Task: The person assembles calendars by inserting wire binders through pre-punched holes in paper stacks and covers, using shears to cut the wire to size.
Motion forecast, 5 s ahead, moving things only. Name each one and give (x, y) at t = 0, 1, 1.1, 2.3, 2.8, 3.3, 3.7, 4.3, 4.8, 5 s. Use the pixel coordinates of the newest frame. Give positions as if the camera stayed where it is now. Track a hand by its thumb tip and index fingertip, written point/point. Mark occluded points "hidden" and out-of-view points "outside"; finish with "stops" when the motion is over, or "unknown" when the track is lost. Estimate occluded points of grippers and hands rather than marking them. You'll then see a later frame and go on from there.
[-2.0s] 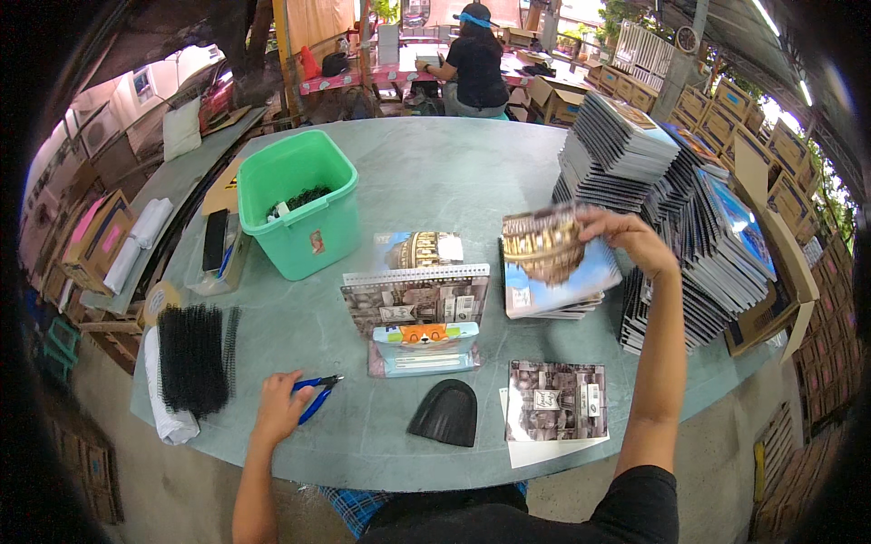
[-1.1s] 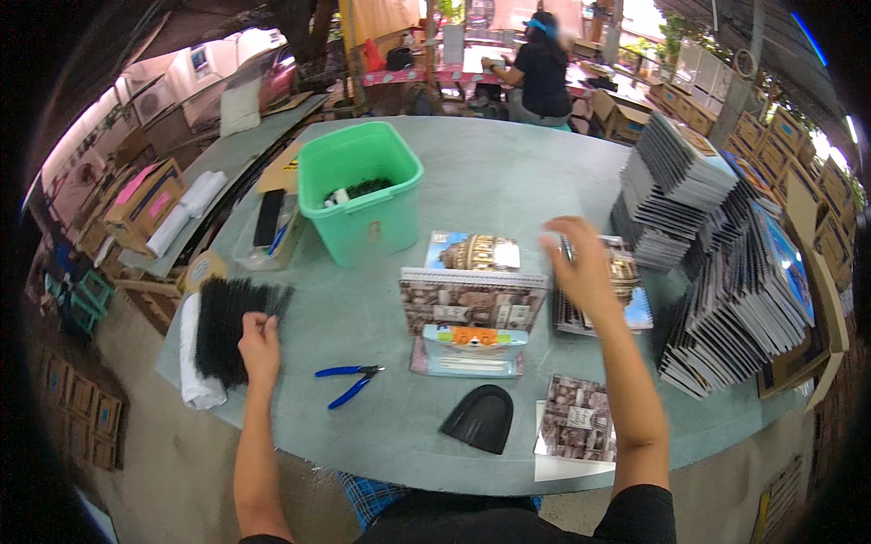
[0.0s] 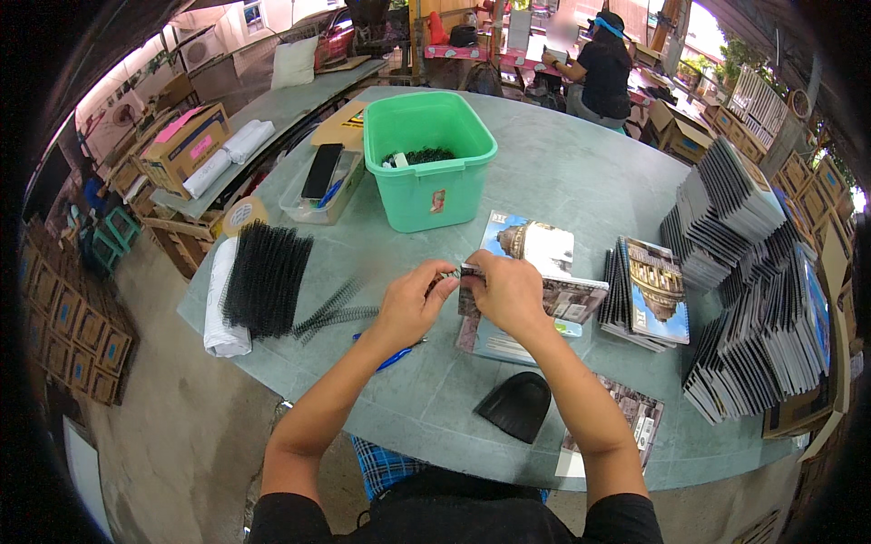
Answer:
calendar with grey back and dome front: (538, 294) (534, 290) (538, 290) (522, 294) (523, 293) (522, 286) (521, 287) (514, 274) (494, 288) (503, 282)
black rubber heel-shaped pad: (516, 405) (516, 405) (516, 405) (436, 276) (465, 285) (497, 327) (494, 304) (520, 337) (509, 407) (503, 404)
black spiral binding coil: (442, 277) (430, 256) (453, 257) (489, 276) (508, 281) (508, 271) (522, 279) (512, 261) (494, 275) (500, 267)
left hand: (454, 279)/(452, 271) (445, 256)/(447, 249) (446, 263)/(445, 253) (409, 269)/(405, 245) (441, 270)/(450, 249) (487, 298)/(495, 278) (492, 299)/(503, 282) (523, 315)/(536, 301) (517, 390)/(524, 378) (554, 315)/(565, 295)
right hand: (471, 284)/(476, 271) (467, 270)/(472, 252) (472, 266)/(477, 249) (520, 293)/(525, 290) (517, 297)/(522, 289) (561, 298)/(560, 290) (548, 294)/(544, 291) (578, 281)/(544, 287) (551, 297)/(539, 279) (554, 301)/(550, 287)

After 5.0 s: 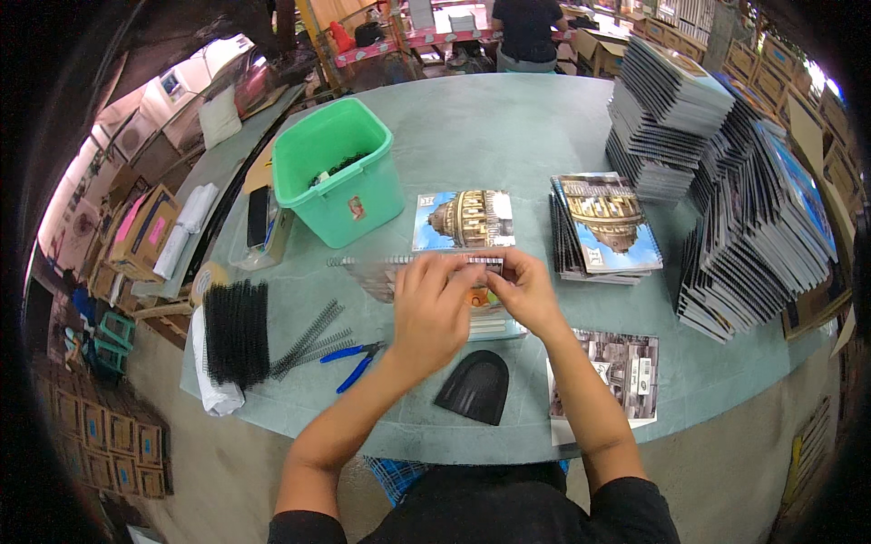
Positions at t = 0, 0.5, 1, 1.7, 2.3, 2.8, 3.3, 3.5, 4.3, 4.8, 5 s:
calendar with grey back and dome front: (419, 272) (405, 291) (416, 280) (440, 279) (445, 283) (437, 275) (569, 119) (635, 174) (605, 216) stops
blue-handled wire cutters: (357, 359) (357, 359) (355, 363) (334, 315) (339, 333) (349, 320) (368, 343) (374, 344) (365, 354) stops
black rubber heel-shaped pad: (475, 388) (475, 388) (475, 388) (475, 388) (475, 388) (475, 388) (475, 388) (475, 388) (498, 390) (444, 380) (444, 380)
black spiral binding coil: (408, 260) (395, 281) (404, 266) (430, 264) (440, 267) (431, 258) (592, 89) (588, 122) (568, 224) stops
punched sheets with grey photo cover: (610, 379) (610, 379) (610, 379) (610, 379) (610, 379) (610, 379) (610, 379) (610, 379) (594, 414) (578, 447) (577, 447)
left hand: (476, 290)/(479, 265) (488, 282)/(486, 262) (353, 381)/(354, 351) (356, 313)/(363, 308) (348, 309)/(386, 321) (371, 324)/(369, 316) (382, 352)/(362, 335) (389, 355)/(365, 338) (535, 461)/(535, 441) (506, 421)/(503, 407) (403, 253)/(398, 246)
right hand: (477, 274)/(468, 261) (483, 282)/(483, 278) (450, 270)/(442, 247) (375, 272)/(351, 268) (370, 275)/(376, 266) (317, 174)/(325, 145) (584, 130)/(591, 98) (592, 165)/(598, 142) (585, 421)/(599, 360) (567, 444)/(578, 404) (573, 443)/(580, 407)

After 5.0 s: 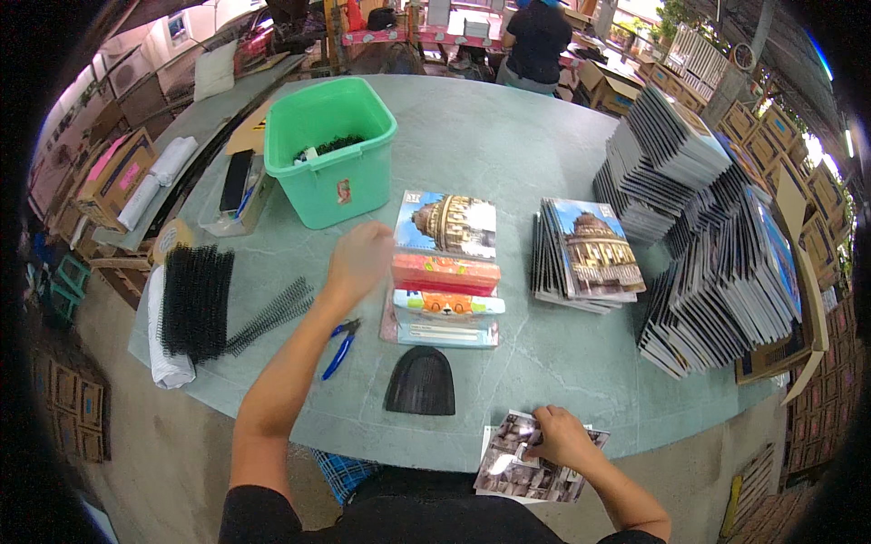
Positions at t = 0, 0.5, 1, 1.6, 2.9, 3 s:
punched sheets with grey photo cover: (538, 460) (532, 460) (534, 465) (346, 260) (425, 274) (425, 270)
punched sheets with dome picture cover: (446, 224) (449, 225) (444, 224) (410, 197) (455, 252) (453, 248)
left hand: (392, 245)/(386, 237) (406, 246)/(414, 238) (406, 250)/(409, 243) (362, 206)/(369, 188) (346, 259)/(370, 242) (363, 259)/(381, 245)
right hand: (529, 456)/(540, 422) (531, 462)/(534, 442) (540, 465)/(540, 456) (455, 264)/(438, 245) (502, 272)/(523, 252) (501, 267)/(518, 250)

